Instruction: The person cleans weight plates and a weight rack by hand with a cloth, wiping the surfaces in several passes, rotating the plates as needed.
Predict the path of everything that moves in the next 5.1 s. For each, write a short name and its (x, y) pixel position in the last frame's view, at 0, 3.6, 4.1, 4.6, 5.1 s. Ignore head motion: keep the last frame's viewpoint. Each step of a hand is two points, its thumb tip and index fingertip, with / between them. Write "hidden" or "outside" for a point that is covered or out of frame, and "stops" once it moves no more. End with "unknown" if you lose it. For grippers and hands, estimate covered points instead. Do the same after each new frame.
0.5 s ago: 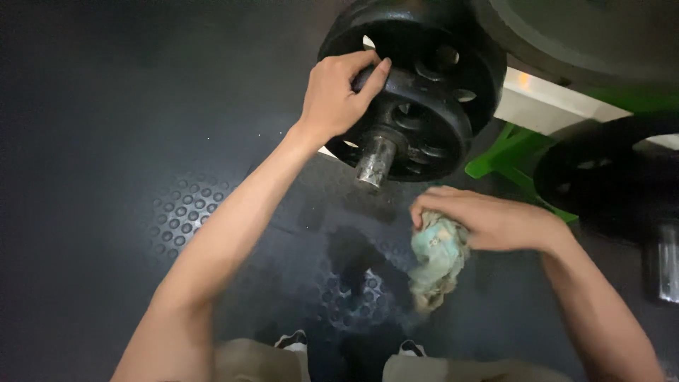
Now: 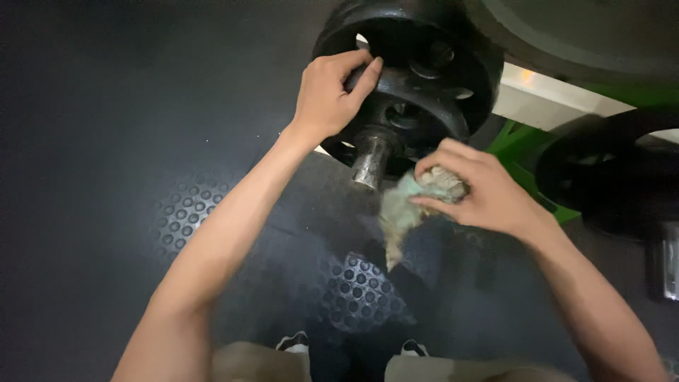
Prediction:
dirty green and beige cloth: (416, 202) (422, 153) (412, 153) (402, 147) (402, 147)
left hand: (379, 64)/(368, 75) (387, 105)/(418, 68) (375, 118)/(405, 73) (390, 114)/(402, 71) (389, 112)/(397, 70)

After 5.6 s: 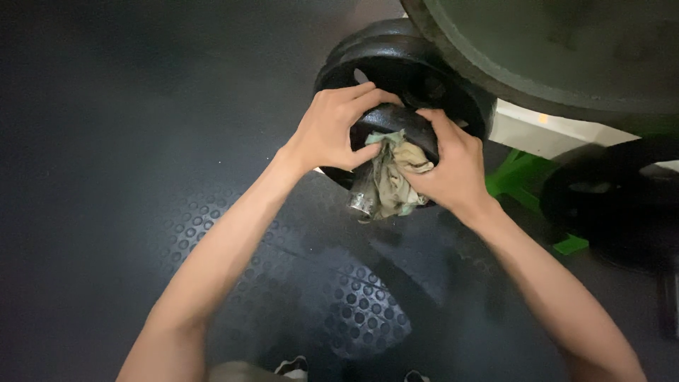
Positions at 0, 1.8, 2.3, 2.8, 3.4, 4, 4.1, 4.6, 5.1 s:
dirty green and beige cloth: (396, 172) (394, 177) (397, 175) (396, 179) (391, 183) (433, 169) (435, 166) (428, 167) (427, 167)
small black weight plate: (384, 140) (389, 153) stops
left hand: (376, 145)/(393, 102) (379, 136)/(374, 107) (384, 135)/(379, 108) (384, 135)/(377, 110) (374, 132)/(377, 102) (373, 119)/(376, 103) stops

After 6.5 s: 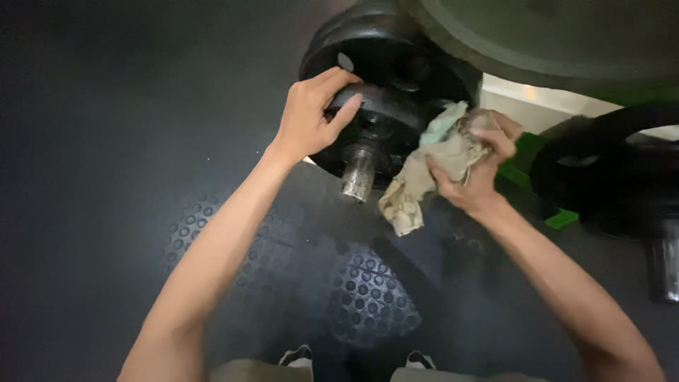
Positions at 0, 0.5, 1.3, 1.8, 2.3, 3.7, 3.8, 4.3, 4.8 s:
dirty green and beige cloth: (443, 159) (398, 157) (394, 168) (402, 170) (401, 170) (404, 168) (404, 167) (396, 164) (380, 158)
left hand: (359, 99)/(358, 84) (316, 99)/(323, 98) (388, 164)/(395, 112) (377, 158)/(380, 137) (376, 149)/(375, 136) (381, 148)/(379, 132) (382, 149)/(378, 133) (373, 152)/(371, 123) (349, 104)/(339, 86)
right hand: (433, 154)/(474, 122) (393, 168)/(387, 161) (397, 188)/(400, 111) unknown

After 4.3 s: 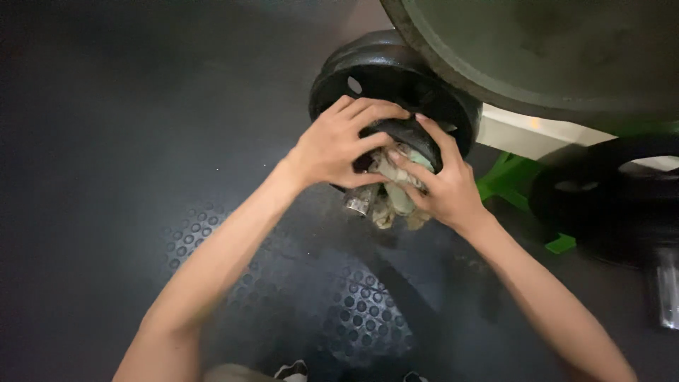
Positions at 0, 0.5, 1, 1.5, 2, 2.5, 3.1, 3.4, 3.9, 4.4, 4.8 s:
dirty green and beige cloth: (400, 183) (386, 177) (399, 175) (424, 157) (428, 159) (433, 167) (420, 170) (416, 187) (423, 177) (422, 190) (428, 197)
left hand: (379, 171)/(378, 143) (357, 125)/(349, 107) (357, 119)/(347, 107) (356, 122)/(344, 111) (356, 121)/(343, 111) (354, 119)/(342, 111) (356, 122)/(341, 112) (364, 123)/(347, 111) (404, 144)/(386, 106) (371, 131)/(355, 101) (361, 123)/(348, 105)
right hand: (399, 183)/(394, 155) (374, 173)/(404, 146) (403, 176)/(411, 164) (398, 166)/(438, 117) (404, 167)/(441, 125) (412, 195)/(459, 125) (404, 164)/(432, 137) (420, 170)/(438, 158) (409, 167)/(431, 132) (419, 179)/(448, 151) (421, 190)/(455, 152)

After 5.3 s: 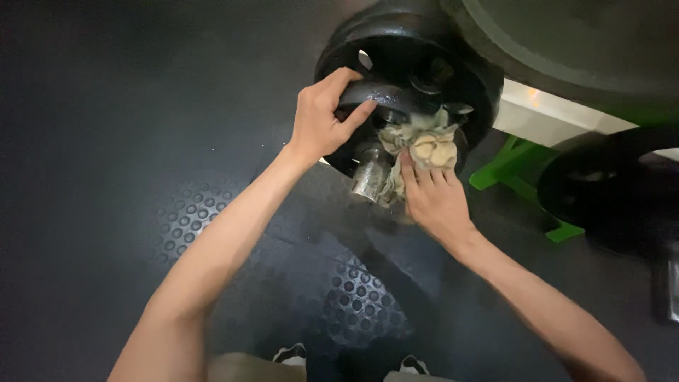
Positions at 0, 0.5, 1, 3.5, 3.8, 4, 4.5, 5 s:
dirty green and beige cloth: (420, 149) (406, 171) (404, 185) (398, 129) (408, 132) (411, 133) (424, 141) (431, 123)
small black weight plate: (393, 132) (393, 133) (389, 136) (394, 143) (398, 147) (392, 144) (389, 135) (393, 140)
left hand: (375, 102)/(360, 83) (373, 104)/(359, 83) (373, 100)/(359, 82) (375, 124)/(368, 76) (383, 127)/(382, 78) (385, 127)/(405, 81) (356, 94)/(405, 61) (371, 70)/(388, 77)
right hand: (410, 185)/(404, 151) (402, 179)/(411, 124) (424, 177)/(410, 113) unknown

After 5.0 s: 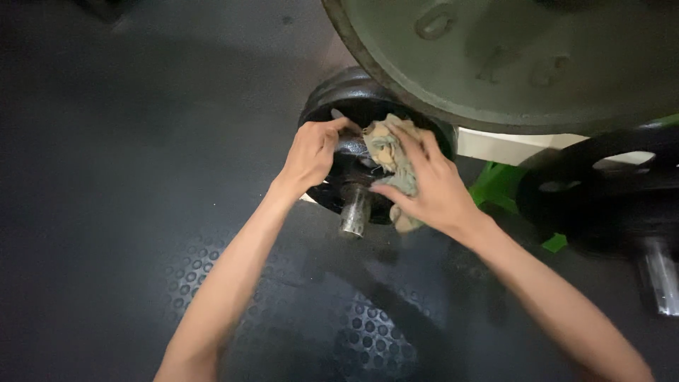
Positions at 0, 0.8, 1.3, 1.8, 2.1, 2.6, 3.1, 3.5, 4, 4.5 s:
dirty green and beige cloth: (395, 159) (400, 175) (399, 162) (397, 178) (397, 178) (354, 178) (358, 163) (343, 169) (385, 166) (387, 170)
left hand: (337, 123)/(356, 124) (344, 127)/(343, 135) (345, 125)/(343, 134) (343, 127)/(345, 134) (341, 126)/(346, 132) (302, 143)/(347, 102) (287, 122)/(341, 97) (306, 133)/(341, 103) (332, 127)/(342, 129) (330, 127)/(334, 134)
right hand: (389, 179)/(396, 124) (369, 170)/(386, 148) (391, 210)/(394, 141) (383, 173)/(419, 160) (379, 173)/(412, 161) (324, 167)/(354, 124) (355, 171)/(363, 145) (330, 169)/(349, 131) (375, 183)/(382, 136) (388, 174)/(407, 150)

